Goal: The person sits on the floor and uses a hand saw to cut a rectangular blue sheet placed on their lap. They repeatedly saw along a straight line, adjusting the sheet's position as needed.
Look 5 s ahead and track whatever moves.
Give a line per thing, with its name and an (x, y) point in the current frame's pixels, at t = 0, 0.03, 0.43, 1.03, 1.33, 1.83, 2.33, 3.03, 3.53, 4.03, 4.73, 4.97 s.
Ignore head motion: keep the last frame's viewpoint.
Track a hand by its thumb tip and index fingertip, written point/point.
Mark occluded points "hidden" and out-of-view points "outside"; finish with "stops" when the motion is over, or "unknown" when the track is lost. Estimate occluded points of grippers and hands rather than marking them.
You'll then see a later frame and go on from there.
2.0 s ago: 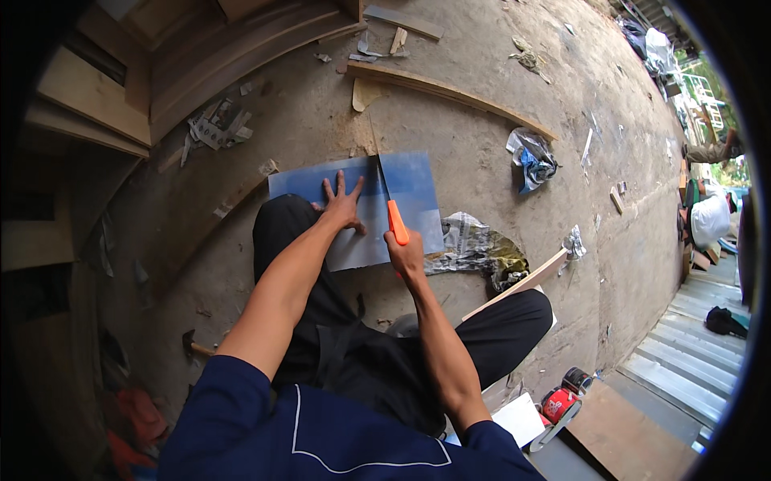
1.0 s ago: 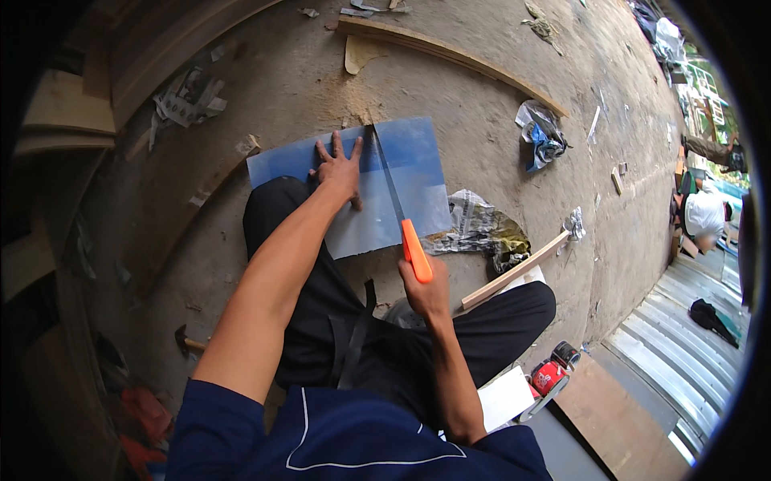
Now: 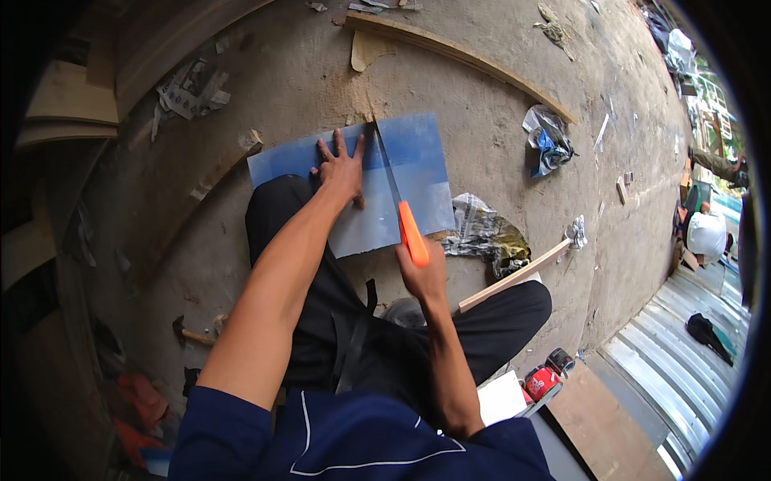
hand saw with orange handle: (400, 201) (402, 215) (418, 220) (412, 233) (413, 237) (409, 206) (409, 189) (401, 202) (409, 192) (409, 188) (418, 248) (404, 180)
left hand: (361, 208)/(361, 137) (360, 207)/(360, 137) (363, 208)/(367, 138) (359, 140)/(345, 125) (361, 142)/(348, 128) (362, 143)/(352, 129) (371, 146)/(363, 132) (371, 141)/(362, 128) (372, 140)/(362, 127) (372, 138)/(362, 125) (361, 134)/(351, 122) (369, 136)/(359, 123)
right hand: (400, 247)/(409, 256) (401, 258)/(410, 267) (419, 265)/(426, 273) (410, 276)/(416, 284) (410, 281)/(416, 290) (405, 250)/(412, 260) (406, 228)/(411, 240) (391, 248)/(398, 256) (402, 232)/(409, 241) (402, 228)/(409, 238) (413, 288)/(416, 293) (403, 221)/(411, 230)

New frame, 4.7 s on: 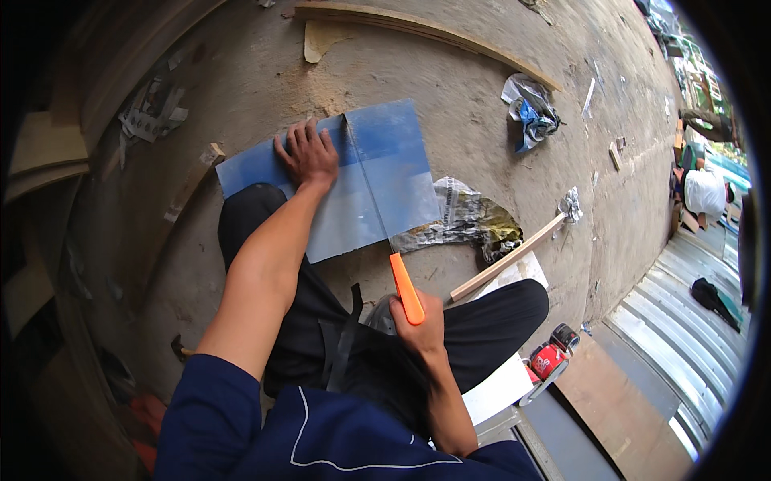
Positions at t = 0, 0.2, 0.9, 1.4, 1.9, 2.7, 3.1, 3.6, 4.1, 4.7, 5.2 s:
hand saw with orange handle: (393, 250) (370, 178) (376, 202) (382, 198) (384, 193) (380, 165) (387, 190) (387, 236) (372, 204) (388, 244) (389, 242)
rectangular blue sheet: (339, 180) (348, 180) (343, 176) (343, 180) (341, 183) (346, 179) (345, 194) (343, 186) (348, 177) stops
left hand: (324, 132)/(312, 120) (333, 133)/(322, 120) (325, 129)/(312, 117) (329, 131)/(316, 120) (332, 130)/(319, 118) (335, 127)/(322, 115) (351, 139)/(340, 126) (337, 132)/(325, 121) (332, 127)/(319, 116) (330, 126)/(313, 116) (330, 125)/(313, 116)
right hand: (391, 294)/(396, 298) (374, 223)/(384, 230) (374, 248)/(384, 256) (382, 246)/(390, 252) (386, 241)/(395, 250) (386, 217)/(395, 226) (383, 233)/(389, 244) (383, 281)/(389, 285) (372, 255)/(379, 259) (384, 285)/(387, 282) (382, 279)/(386, 271)

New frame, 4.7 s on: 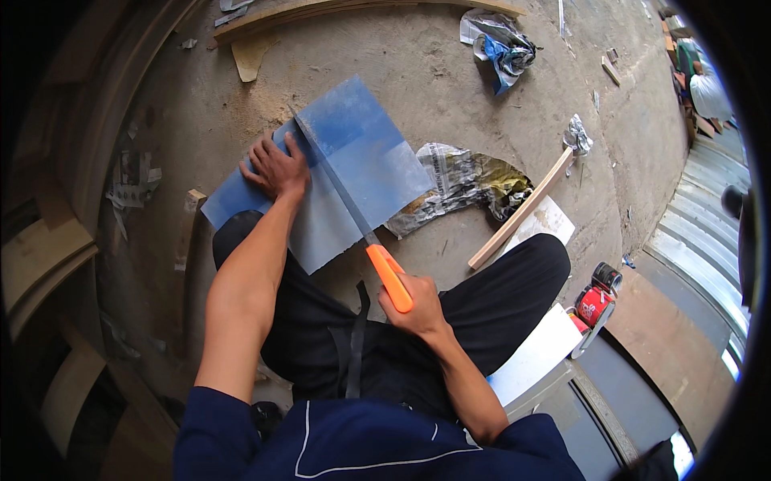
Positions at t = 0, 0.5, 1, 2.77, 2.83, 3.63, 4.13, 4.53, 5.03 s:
hand saw with orange handle: (370, 240) (374, 237) (374, 238) (353, 191) (366, 208) (376, 216) (389, 232) (364, 182) (360, 179)
right hand: (377, 284)/(380, 280) (376, 277)/(379, 267) (380, 279)/(380, 267) (357, 222)/(367, 222) (376, 251)/(384, 249) (389, 259)/(395, 257) (398, 269)/(407, 272) (378, 229)/(388, 231) (375, 227)/(383, 230)

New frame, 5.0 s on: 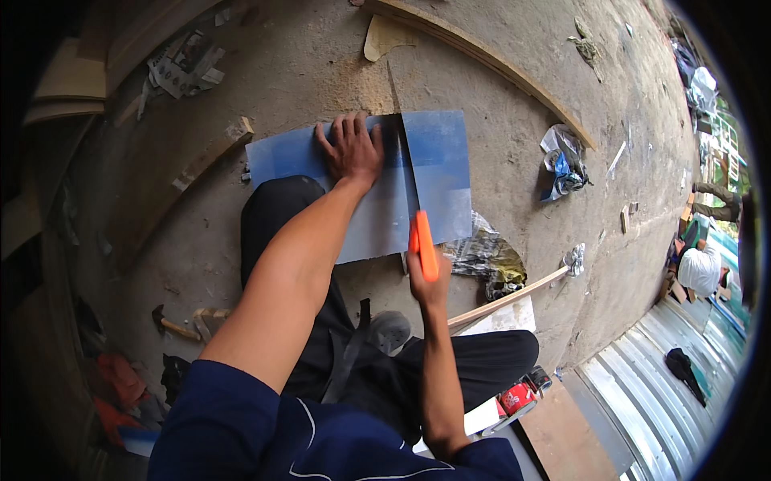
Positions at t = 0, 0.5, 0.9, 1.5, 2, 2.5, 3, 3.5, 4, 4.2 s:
hand saw with orange handle: (418, 209) (421, 220) (420, 180) (421, 207) (419, 207) (422, 198) (420, 203) (422, 194) (416, 188) (418, 266)
right hand: (409, 257)/(413, 263) (412, 264)/(415, 265) (411, 229)/(413, 232) (411, 253)/(415, 259) (411, 259)/(416, 266) (411, 246)/(417, 256) (407, 254)/(412, 265) (410, 243)/(414, 255) (405, 241)/(410, 251) (408, 305)/(410, 312)

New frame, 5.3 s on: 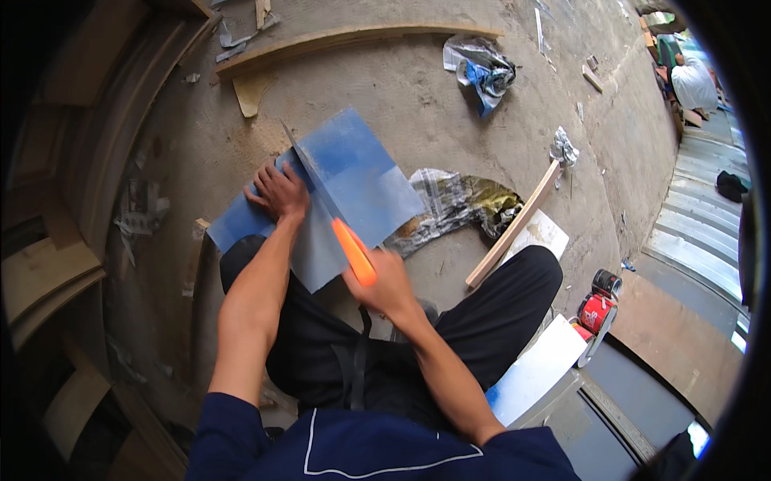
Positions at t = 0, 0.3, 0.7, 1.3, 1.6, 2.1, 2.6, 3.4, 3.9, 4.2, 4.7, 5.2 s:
hand saw with orange handle: (335, 219) (337, 211) (333, 213) (334, 196) (370, 252) (366, 249) (354, 243) (340, 221) (340, 229) (345, 228) (347, 230) (347, 223)
right hand: (344, 273)/(354, 269) (347, 259)/(357, 260) (344, 263)/(351, 262) (351, 244)/(364, 247) (380, 292)/(390, 293) (376, 287)/(386, 290) (360, 281)/(370, 281) (346, 266)/(357, 265) (351, 268)/(363, 268) (350, 266)/(360, 265) (354, 266)/(365, 266) (356, 266)/(366, 269)

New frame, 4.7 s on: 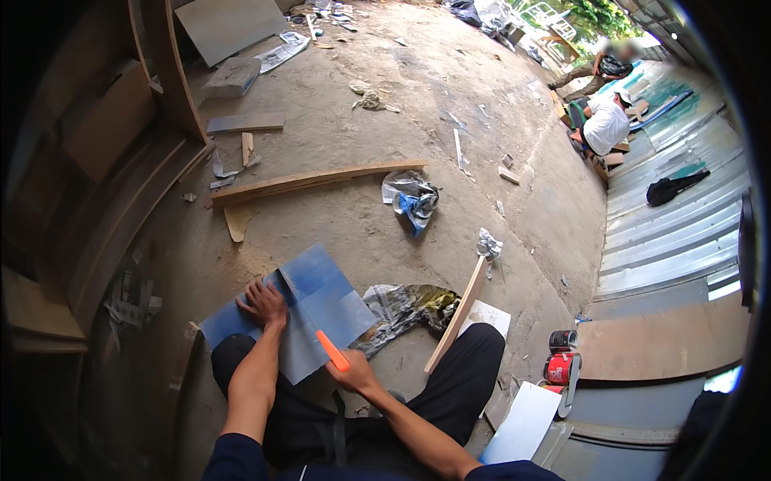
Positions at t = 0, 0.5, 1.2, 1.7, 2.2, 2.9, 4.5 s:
hand saw with orange handle: (318, 332) (318, 327) (304, 319) (302, 317) (325, 325) (307, 336) (391, 331)
rectangular blue sheet: (292, 313) (291, 316) (289, 318) (290, 316) (288, 311) (292, 320) (300, 326)
left hand: (268, 283)/(258, 280) (266, 282)/(256, 279) (262, 284)/(253, 281) (260, 281)/(251, 279) (257, 278)/(249, 277) (276, 283)/(266, 278) (301, 315)/(301, 287)
right hand: (326, 359)/(334, 360) (327, 359)/(336, 361) (313, 350)/(319, 351) (316, 351)/(323, 353) (340, 356)/(348, 357) (306, 365)/(317, 372) (394, 367)/(401, 371)

